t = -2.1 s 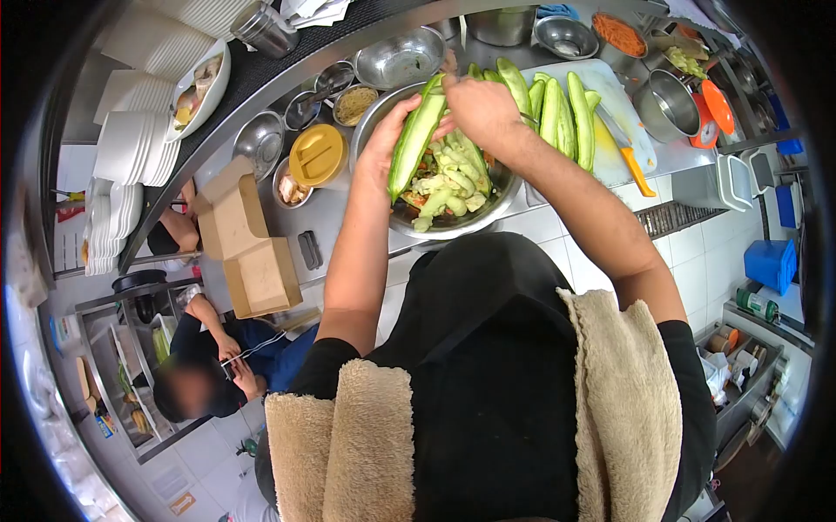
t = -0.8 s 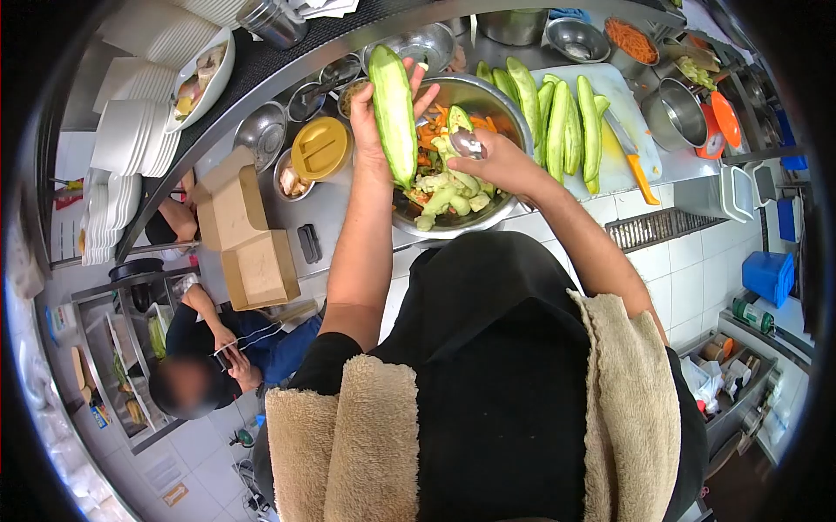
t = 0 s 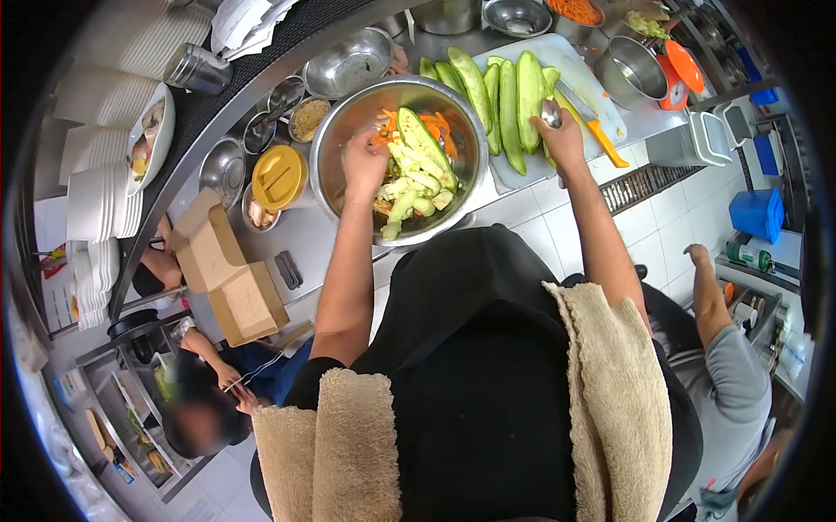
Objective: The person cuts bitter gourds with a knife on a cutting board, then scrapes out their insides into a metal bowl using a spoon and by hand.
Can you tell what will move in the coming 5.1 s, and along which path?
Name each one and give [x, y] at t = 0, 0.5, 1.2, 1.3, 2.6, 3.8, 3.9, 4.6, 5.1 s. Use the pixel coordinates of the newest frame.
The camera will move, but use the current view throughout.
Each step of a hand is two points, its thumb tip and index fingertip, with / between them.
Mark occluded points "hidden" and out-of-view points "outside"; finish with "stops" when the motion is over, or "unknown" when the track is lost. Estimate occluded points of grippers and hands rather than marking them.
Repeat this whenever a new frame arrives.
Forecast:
metal spoon: [553, 117] [560, 137] [509, 115] [493, 115] [396, 75] [465, 108] [413, 120] [422, 121] hidden
green bitter gourd half: [425, 144] [435, 146] [391, 142] [375, 143] [361, 163] [361, 145] [363, 143] [366, 184] [375, 168]
left hand: [385, 147]/[372, 132] [441, 136]/[399, 130] [434, 137]/[405, 119] [429, 129]/[398, 115] [411, 133]/[377, 108] [410, 148]/[381, 118] [411, 145]/[381, 117] [389, 117]/[413, 106] [384, 105]/[401, 104]
right hand: [535, 119]/[546, 112] [546, 137]/[556, 131] [513, 124]/[512, 121] [501, 125]/[496, 117] [424, 116]/[420, 97] [432, 114]/[426, 96] [426, 135]/[420, 120] [427, 133]/[429, 112] [418, 151]/[410, 139]

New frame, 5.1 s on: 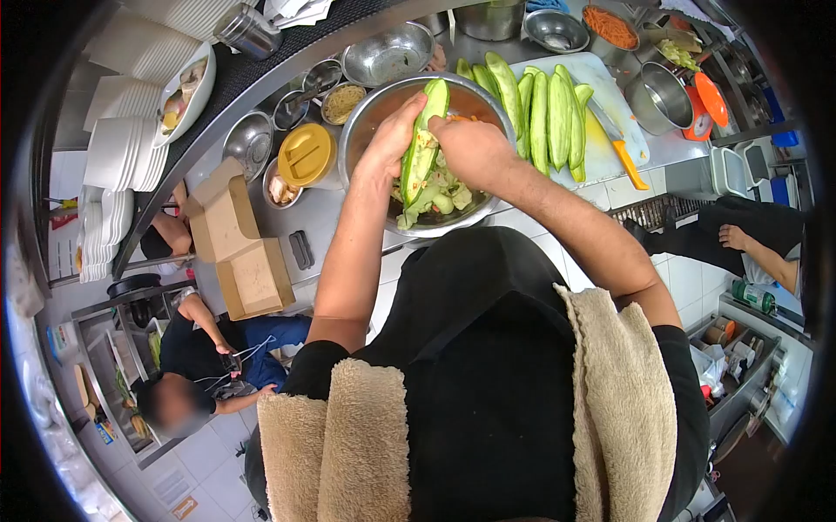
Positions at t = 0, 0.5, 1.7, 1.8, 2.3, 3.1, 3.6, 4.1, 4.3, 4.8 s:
metal spoon: hidden hidden [429, 134] [428, 120] [423, 139] [428, 144] [439, 174] [480, 152] [497, 145] [601, 135]
green bitter gourd half: [423, 144] [411, 128] [407, 125] [412, 126] [410, 124] [390, 118] [379, 118] [367, 157] [445, 147] [580, 131]
left hand: [423, 96]/[438, 98] [400, 81]/[421, 93] [393, 83]/[421, 90] [401, 82]/[429, 89] [400, 84]/[408, 81] [365, 81]/[407, 77] [353, 84]/[378, 78] [332, 128]/[358, 121] [420, 119]/[424, 107] [418, 215]/[401, 206]
right hand: [451, 144]/[445, 132] [438, 166]/[433, 159] [446, 142]/[441, 133] [445, 124]/[443, 115] [445, 142]/[434, 131] [448, 152]/[447, 146] [447, 179]/[456, 174] [482, 163]/[483, 151] [483, 160]/[483, 152] [581, 139]/[583, 142]

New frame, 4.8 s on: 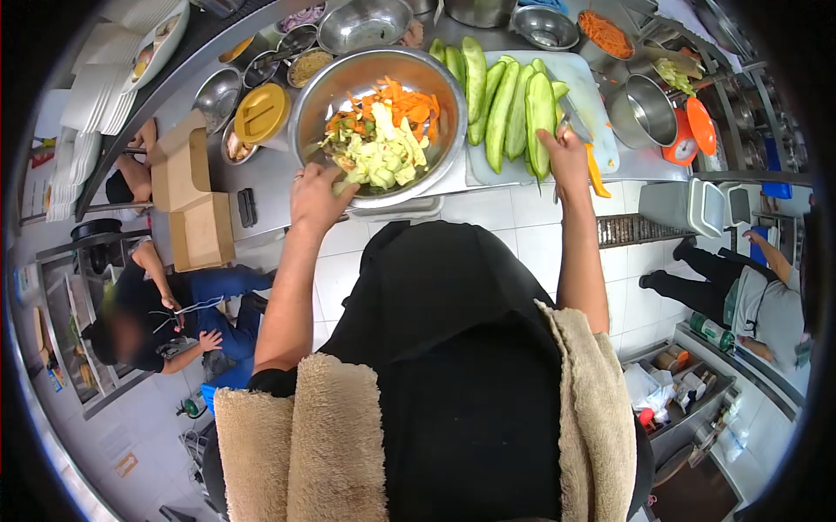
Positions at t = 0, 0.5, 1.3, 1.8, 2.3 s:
metal spoon: [563, 130] [541, 132] [467, 129] [395, 110] [383, 107]
green bitter gourd half: [539, 123] [522, 101] stops
left hand: [353, 184]/[339, 173] [340, 153]/[320, 134] [354, 158]/[342, 140] [366, 176]/[355, 143] [358, 186]/[347, 158]
right hand: [540, 131]/[542, 134] [525, 136]/[534, 141] [459, 138]/[469, 128] [398, 123]/[401, 112] [368, 137]/[375, 123]

